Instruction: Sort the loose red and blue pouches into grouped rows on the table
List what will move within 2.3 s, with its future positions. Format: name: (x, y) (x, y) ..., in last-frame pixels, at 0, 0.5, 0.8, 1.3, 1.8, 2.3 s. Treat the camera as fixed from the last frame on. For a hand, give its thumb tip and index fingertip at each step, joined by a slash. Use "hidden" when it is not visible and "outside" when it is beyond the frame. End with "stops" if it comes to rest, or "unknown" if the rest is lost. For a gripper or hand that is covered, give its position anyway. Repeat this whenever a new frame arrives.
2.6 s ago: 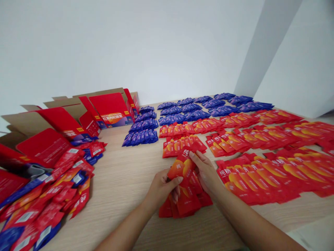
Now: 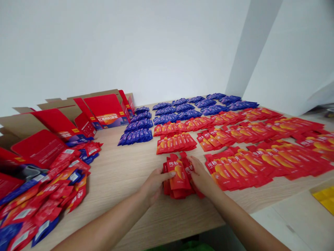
stack of red pouches: (179, 177) (181, 179) (178, 180) (174, 181) (168, 167) (168, 169)
left hand: (179, 172)/(178, 167) (179, 172)/(179, 166) (178, 175)/(177, 167) (177, 178)/(167, 161) unknown
right hand: (192, 172)/(185, 157) (187, 171)/(180, 159) (187, 163)/(180, 157) (175, 173)/(179, 153) (173, 178)/(179, 147) (166, 184)/(171, 152)

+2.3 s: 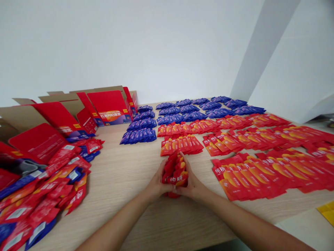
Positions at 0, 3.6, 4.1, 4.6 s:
stack of red pouches: (175, 173) (134, 155) (131, 156) (125, 160)
left hand: (176, 187)/(173, 158) (131, 167)/(126, 149) (123, 151)/(123, 152) (122, 158)/(119, 154)
right hand: (173, 190)/(178, 154) (136, 153)/(137, 152) (133, 148)/(135, 147) (124, 153)/(126, 149)

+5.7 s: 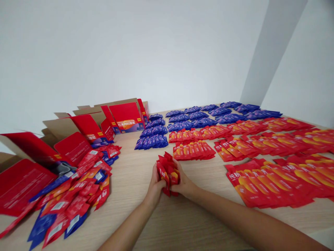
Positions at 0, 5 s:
stack of red pouches: (168, 174) (150, 159)
left hand: (165, 186)/(163, 161) (152, 169)/(149, 155)

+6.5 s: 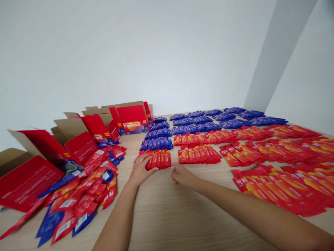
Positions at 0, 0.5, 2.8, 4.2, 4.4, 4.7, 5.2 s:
small bunch of red pouches: (117, 151) (117, 153) (187, 166) (184, 181) stops
heap of red pouches: (88, 199) (88, 199) (88, 199) hidden (101, 195) (112, 204) (132, 214)
blue pouch with barcode: hidden hidden hidden hidden hidden (115, 175) (138, 179)
left hand: (155, 167)/(152, 157) (120, 159)/(113, 154) (186, 163)/(184, 166) unknown
right hand: (172, 175)/(168, 166) (182, 191)/(172, 181) (191, 163)/(186, 167) (181, 198)/(177, 179) stops

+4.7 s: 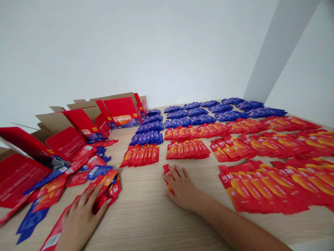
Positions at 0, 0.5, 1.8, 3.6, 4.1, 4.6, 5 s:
heap of red pouches: (97, 200) (115, 210) (179, 190) (177, 192) stops
blue pouch with barcode: (99, 172) (121, 176) (121, 175) hidden (83, 175) stops
blue pouch with barcode: hidden hidden (105, 204) (105, 204) (105, 204) (105, 204) (120, 187)
blue pouch with purple picture: hidden hidden hidden (178, 177) (143, 166) (109, 156) (109, 156)
red pouch: hidden hidden (128, 197) hidden (78, 182) (119, 183) (180, 179)
left hand: (105, 198)/(100, 186) (124, 222)/(124, 199) (132, 211)/(134, 190) unknown
right hand: (165, 194)/(163, 175) (165, 193)/(163, 175) (171, 213)/(163, 178) (189, 183)/(180, 179) (151, 155)/(145, 154) (140, 176)/(139, 170) (179, 164)/(178, 162)

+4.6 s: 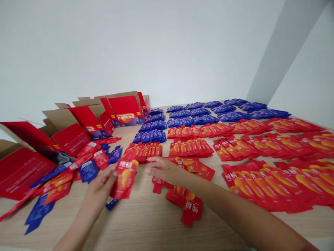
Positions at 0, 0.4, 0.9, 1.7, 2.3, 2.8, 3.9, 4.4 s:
blue pouch with barcode: (111, 202) (126, 182) (108, 163) (95, 180) stops
red pouch: (125, 178) (184, 176) (194, 182) (195, 168) (179, 161) (179, 159) (175, 160) (179, 169)
left hand: (117, 171)/(121, 167) (126, 183)/(127, 173) (113, 160)/(116, 154) (177, 182)/(176, 166) (189, 174)/(187, 171) (186, 168)/(183, 183) (186, 166)/(185, 160) (185, 167)/(186, 162)
right hand: (145, 172)/(144, 166) (183, 162)/(182, 159) (192, 166)/(189, 161) (194, 153)/(193, 153) (185, 163)/(189, 168) (182, 164)/(188, 174) (190, 156)/(189, 163) (186, 157)/(187, 166)

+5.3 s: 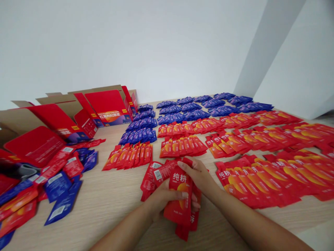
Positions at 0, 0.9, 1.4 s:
red pouch: (179, 195) (166, 175) (168, 175)
red pouch: (180, 192) (166, 175) (168, 175)
red pouch: (201, 169) (197, 168) (194, 152)
left hand: (190, 197)/(192, 193) (169, 165)/(172, 169) (168, 163)/(173, 167)
right hand: (177, 163)/(180, 169) (197, 167)/(196, 166) (195, 149)/(196, 153)

